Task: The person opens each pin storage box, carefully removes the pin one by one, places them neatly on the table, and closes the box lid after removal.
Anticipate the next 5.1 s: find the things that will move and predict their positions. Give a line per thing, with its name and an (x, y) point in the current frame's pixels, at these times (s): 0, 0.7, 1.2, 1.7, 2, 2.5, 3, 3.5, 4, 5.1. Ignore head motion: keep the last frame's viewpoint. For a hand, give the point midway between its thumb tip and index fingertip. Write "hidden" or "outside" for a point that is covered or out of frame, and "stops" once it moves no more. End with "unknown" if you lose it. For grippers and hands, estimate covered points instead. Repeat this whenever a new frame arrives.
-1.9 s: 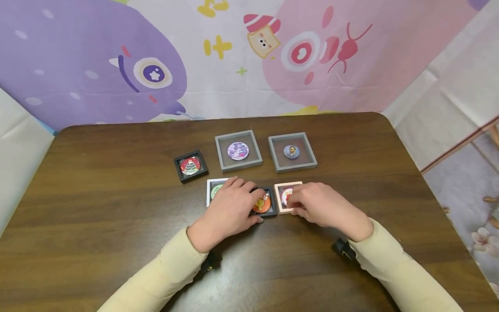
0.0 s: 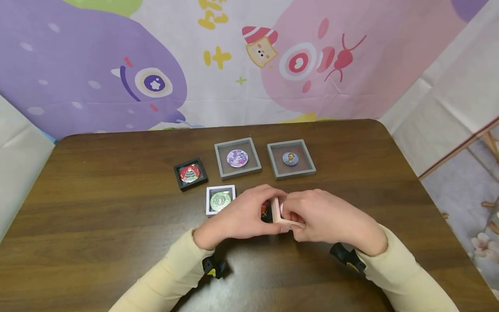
pink pin storage box: (287, 212) (283, 207) (282, 204) (282, 199) (284, 199) (285, 200) (287, 202) (290, 202) (291, 202) (289, 191)
white pin with red flower: (284, 210) (282, 204) (282, 202) (282, 198) (283, 198) (284, 198) (287, 203) (290, 207) (290, 206) (289, 195)
left hand: (282, 209) (279, 204) (279, 202) (277, 198) (277, 198) (277, 198) (277, 199) (279, 199) (279, 197) (279, 189)
right hand: (294, 221) (290, 217) (289, 215) (281, 209) (282, 209) (284, 204) (289, 189) (294, 175) (295, 171) (279, 193)

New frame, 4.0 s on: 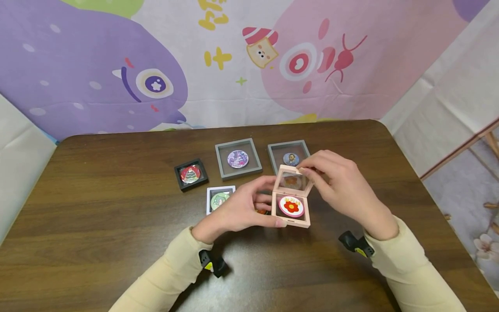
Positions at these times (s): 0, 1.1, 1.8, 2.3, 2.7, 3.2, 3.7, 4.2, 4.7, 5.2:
pink pin storage box: (292, 203) (290, 192) (288, 190) (288, 189) (286, 188) (278, 180) (273, 179) stops
white pin with red flower: (291, 206) (289, 195) (288, 194) (288, 193) (289, 190) (285, 198) (272, 219) (259, 247) (256, 252) (255, 250)
left hand: (280, 198) (279, 190) (277, 188) (277, 188) (275, 187) (267, 181) (263, 179) stops
right hand: (296, 172) (279, 194) (278, 198) (278, 194) (279, 194) (275, 200) (262, 219) (249, 243) (247, 249) (248, 241)

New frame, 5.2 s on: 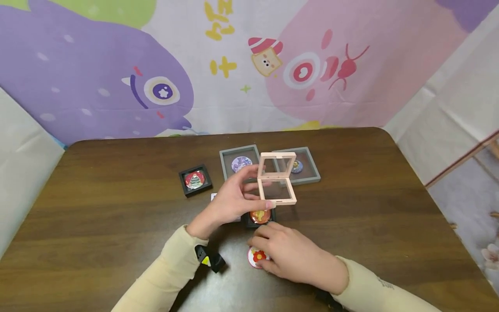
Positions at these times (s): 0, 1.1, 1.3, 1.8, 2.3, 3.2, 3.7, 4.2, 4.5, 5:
pink pin storage box: (277, 185) (285, 193) (285, 195) (285, 196) (285, 197) (298, 200) (301, 203) stops
black pin storage box: (260, 216) (260, 216) (260, 216) (260, 216) (260, 216) (260, 216) (260, 213) (261, 213) (267, 205) (279, 198)
orange thumbs-up pin: (260, 215) (260, 215) (260, 215) (260, 215) (260, 215) (260, 215) (260, 213) (261, 212) (267, 205) (279, 197)
left hand: (267, 183) (272, 192) (273, 194) (274, 192) (274, 194) (265, 204) (259, 210) (256, 210) (263, 203) (269, 195)
right hand: (252, 247) (289, 175) (285, 179) (284, 186) (283, 189) (297, 190) (299, 194) (301, 192) (297, 188) (278, 206)

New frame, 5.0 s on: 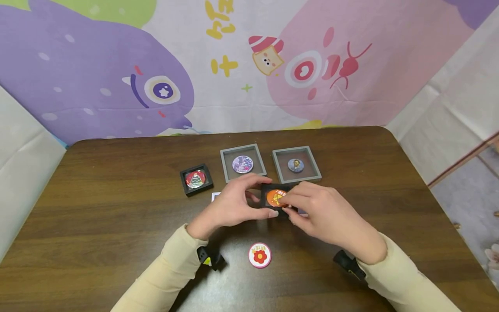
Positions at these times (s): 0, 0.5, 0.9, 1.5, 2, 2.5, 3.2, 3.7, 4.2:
black pin storage box: (278, 198) (281, 201) (281, 201) (286, 206) (286, 201) (287, 200) (281, 187) stops
orange thumbs-up pin: (278, 198) (279, 199) (280, 199) (287, 207) (286, 201) (288, 203) (281, 189) (284, 191) (286, 190)
left hand: (270, 194) (273, 199) (274, 199) (277, 202) (275, 197) (275, 198) (270, 187) (274, 191) (273, 189)
right hand: (279, 206) (279, 207) (280, 208) (290, 190) (285, 196) (292, 185) (287, 186) (277, 192) (279, 191)

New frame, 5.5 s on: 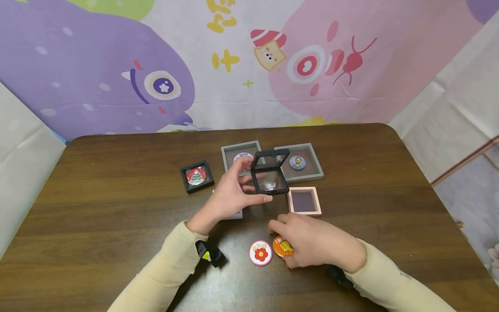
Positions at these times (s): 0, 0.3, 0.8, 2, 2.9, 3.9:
black pin storage box: (270, 176) (270, 177) (270, 177) (278, 186) (277, 185) (276, 189)
left hand: (261, 177) (261, 179) (261, 179) (266, 185) (266, 189) (265, 198)
right hand: (276, 242) (278, 245) (280, 248) (289, 177) (288, 184) (283, 187)

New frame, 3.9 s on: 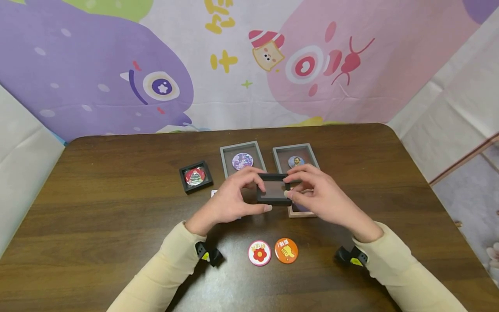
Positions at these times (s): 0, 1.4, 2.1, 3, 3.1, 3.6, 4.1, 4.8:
black pin storage box: (274, 189) (264, 201) stops
white pin storage box: (217, 196) (217, 196) (227, 207) (244, 213) (250, 218) (259, 227) stops
green round pin: hidden hidden (225, 205) (245, 208) (250, 213) (258, 219) (259, 220) (259, 223)
left hand: (264, 198) (259, 207) (229, 207) (240, 203) (244, 206) (254, 214) (256, 217) (256, 221)
right hand: (282, 188) (276, 197) (275, 198) (268, 203) (265, 209) (260, 226) (269, 230) (269, 233)

